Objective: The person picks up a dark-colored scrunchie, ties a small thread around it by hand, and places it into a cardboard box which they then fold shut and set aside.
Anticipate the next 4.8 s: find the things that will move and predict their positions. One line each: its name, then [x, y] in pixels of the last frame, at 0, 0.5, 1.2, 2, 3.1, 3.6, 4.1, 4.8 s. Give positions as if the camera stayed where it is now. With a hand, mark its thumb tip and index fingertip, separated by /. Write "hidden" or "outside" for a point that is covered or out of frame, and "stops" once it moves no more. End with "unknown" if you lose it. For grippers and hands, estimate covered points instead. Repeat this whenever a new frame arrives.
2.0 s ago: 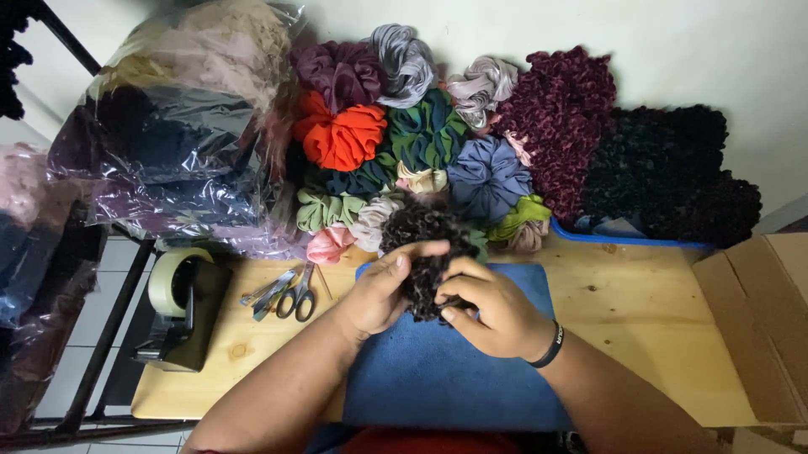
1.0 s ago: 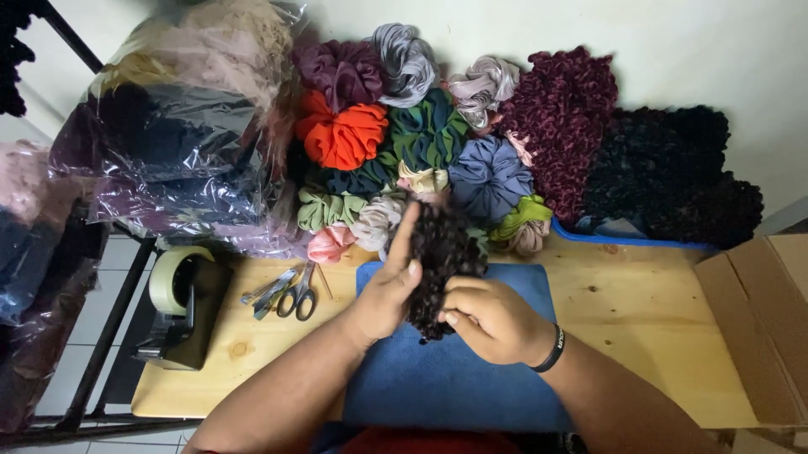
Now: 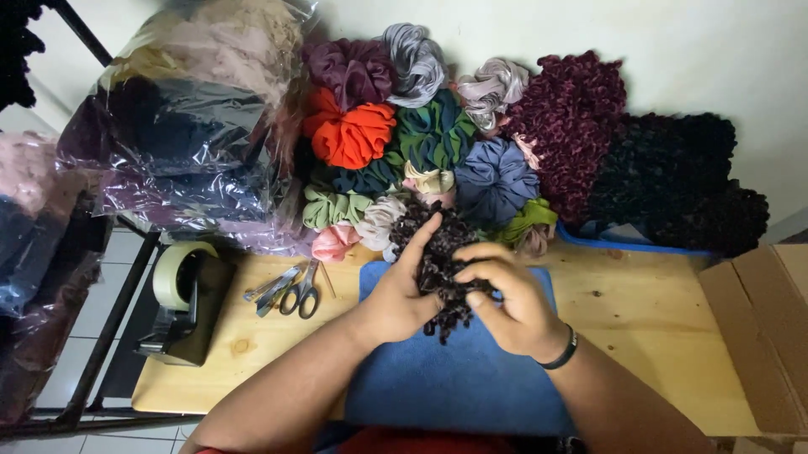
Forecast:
dark brown frilly scrunchie: [441, 267] [433, 257] [437, 265] [442, 275] [436, 267] [316, 292] [299, 285] [280, 288]
black thread snips: hidden hidden hidden [490, 286] hidden [553, 315] [601, 286] [626, 293]
left hand: [443, 291]/[434, 211] [416, 249]/[392, 198] [440, 282]/[428, 204] [453, 302]/[454, 231] [432, 264]/[436, 214] [310, 324]/[290, 264] [336, 351]/[317, 287] [388, 380]/[401, 361]
right hand: [472, 288]/[459, 277] [451, 311]/[441, 312] [481, 299]/[461, 295] [478, 272]/[469, 280] [486, 254]/[480, 235] [545, 313]/[535, 284] [602, 292]/[601, 264] outside

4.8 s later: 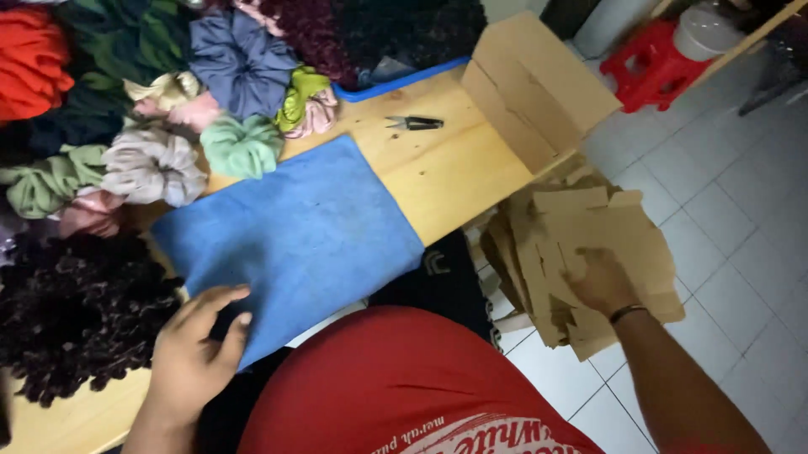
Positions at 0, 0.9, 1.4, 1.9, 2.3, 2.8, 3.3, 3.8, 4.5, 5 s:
brown cardboard mailer box: [606, 262] [637, 271] [724, 255] [541, 302] [215, 386] [200, 243] [101, 347] hidden [266, 331] [285, 275]
left hand: [242, 315]/[245, 291] [219, 317]/[220, 300] [186, 348]/[194, 320] [140, 274]/[202, 225] [157, 258]/[167, 231] [110, 301]/[72, 320] [162, 373]/[169, 381] outside [323, 450]/[315, 408] [114, 369]/[49, 332]
right hand: [561, 269]/[577, 252] [559, 286]/[558, 302] [719, 234]/[733, 252] unknown

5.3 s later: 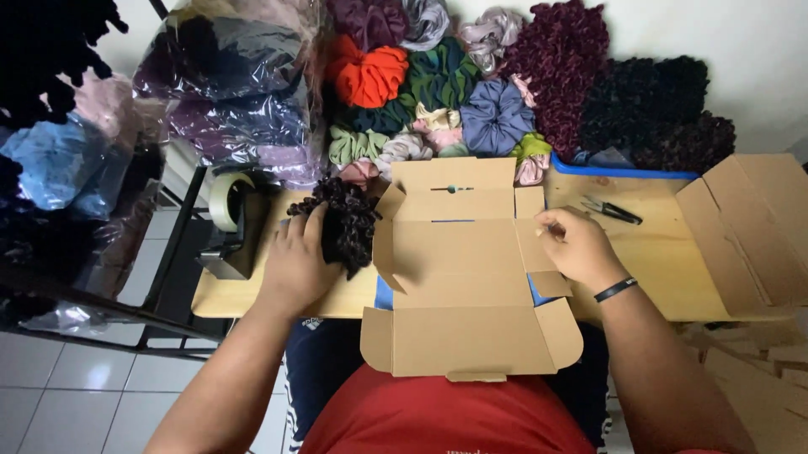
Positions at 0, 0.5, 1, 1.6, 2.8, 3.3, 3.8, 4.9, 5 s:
dark brown frilly scrunchie: [338, 226] [462, 254] [470, 244] [462, 244] [494, 255] stops
brown cardboard mailer box: [462, 265] [477, 301] [477, 301] [477, 301] [471, 291] [474, 292] [473, 293] stops
left hand: [342, 267]/[323, 207] [427, 267]/[446, 228] [416, 269]/[457, 217] [438, 272]/[444, 227] [387, 217]/[386, 209] [398, 202]/[384, 188] [395, 181]/[405, 180] [426, 228]/[423, 211] [434, 228]/[430, 213]
right hand: [544, 234]/[542, 219] [486, 276]/[477, 193] [506, 246]/[492, 235] [462, 262]/[461, 223] [535, 216]/[534, 205] [525, 198]/[513, 190] [527, 196]/[507, 189] [491, 221]/[483, 194] [481, 221]/[475, 203]

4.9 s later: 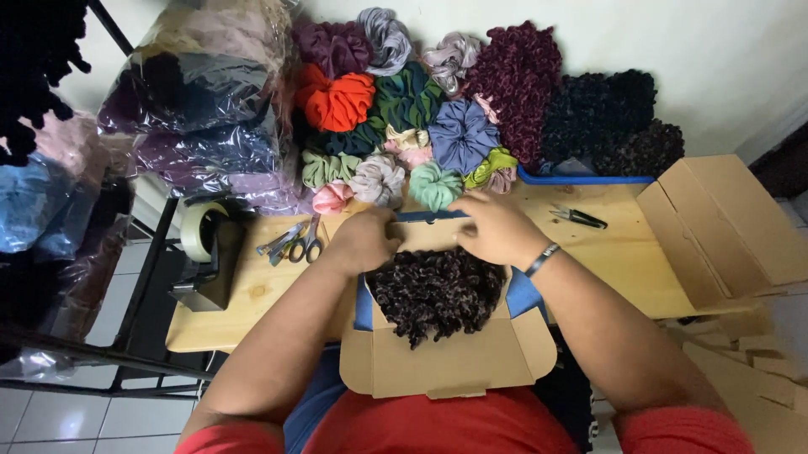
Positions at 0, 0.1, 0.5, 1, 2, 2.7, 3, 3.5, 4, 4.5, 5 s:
dark brown frilly scrunchie: [436, 293] [436, 293] [436, 293] [413, 275] [436, 263] [433, 239] [467, 254] [467, 262] [452, 244] [448, 258] [449, 264]
brown cardboard mailer box: [442, 309] [442, 308] [442, 308] [441, 307] [444, 309] [457, 230] [468, 238] [463, 244] [451, 223] [451, 223] [450, 231]
left hand: [400, 243]/[396, 226] [407, 242]/[403, 228] [420, 238]/[411, 232] [408, 228]/[402, 212] [436, 231]/[439, 228] [402, 261]/[409, 235] [428, 292]/[419, 258] [387, 257]/[387, 225] [430, 272]/[440, 228] [430, 284]/[431, 243] [398, 236]/[382, 220]
right hand: [461, 232]/[451, 207] [452, 232]/[446, 216] [441, 226]/[450, 228] [438, 293]/[430, 282] [566, 281]/[557, 265] [579, 290]/[564, 248] [519, 276]/[541, 229] [517, 232]/[501, 231] [470, 269]/[462, 236] [468, 273]/[447, 244] [502, 236]/[512, 220]

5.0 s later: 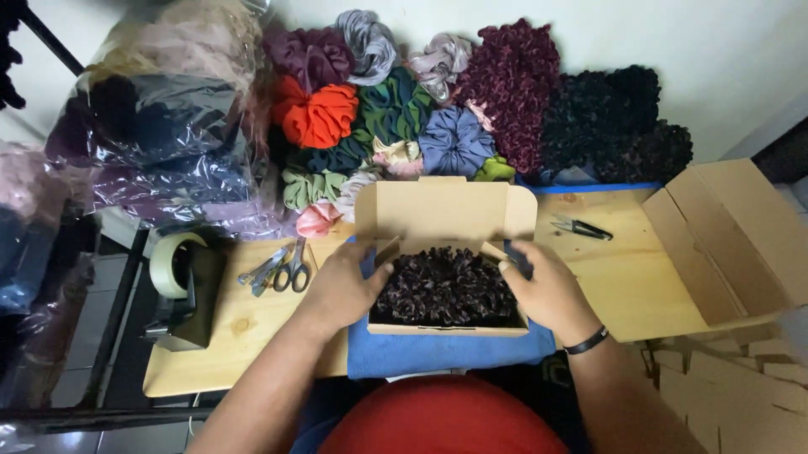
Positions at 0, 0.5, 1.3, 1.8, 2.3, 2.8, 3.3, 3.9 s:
brown cardboard mailer box: [447, 259] [449, 266] [447, 288] [449, 290] [447, 295] [448, 298] stops
left hand: [391, 267]/[374, 248] [368, 263]/[374, 264] [359, 267]/[368, 255] [361, 265]/[372, 252] [369, 294]/[374, 298] [430, 334]/[413, 328] [433, 334]/[429, 321] [432, 310]/[434, 310]
right hand: [504, 264]/[514, 244] [521, 257]/[517, 246] [539, 255]/[520, 240] [528, 264]/[516, 256] [518, 289]/[510, 284] [476, 327]/[482, 318] [465, 330]/[462, 319] [454, 306]/[444, 313]

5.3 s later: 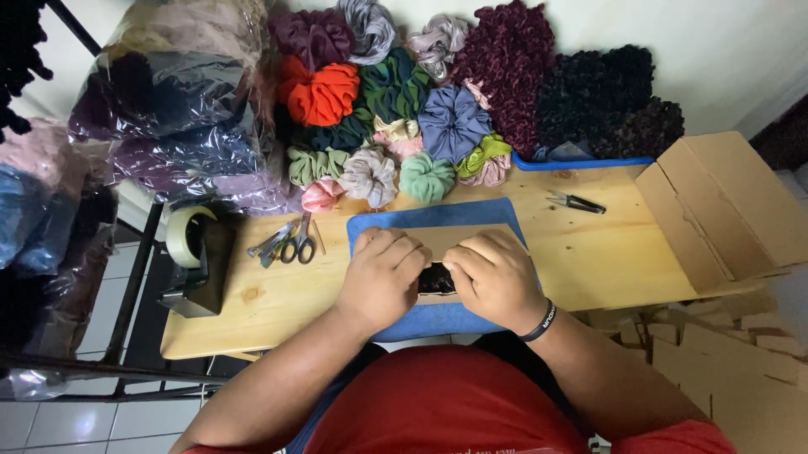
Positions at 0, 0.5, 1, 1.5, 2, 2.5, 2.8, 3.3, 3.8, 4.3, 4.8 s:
left hand: [418, 252]/[425, 260] [412, 258]/[426, 265] [419, 266]/[425, 270] [424, 290]/[424, 280] [424, 296]/[424, 284] [426, 294]/[422, 284] [425, 299]/[422, 293] [373, 302]/[387, 275] [413, 303]/[405, 281] [427, 294]/[430, 284] [425, 291]/[428, 282]
right hand: [454, 257]/[447, 262] [445, 257]/[440, 270] [452, 266]/[450, 272] [460, 281]/[453, 279] [461, 286]/[454, 285] [460, 286]/[459, 287] [461, 289]/[465, 293] [499, 286]/[488, 267] [479, 289]/[491, 266] [472, 289]/[480, 271] [476, 285]/[479, 273]

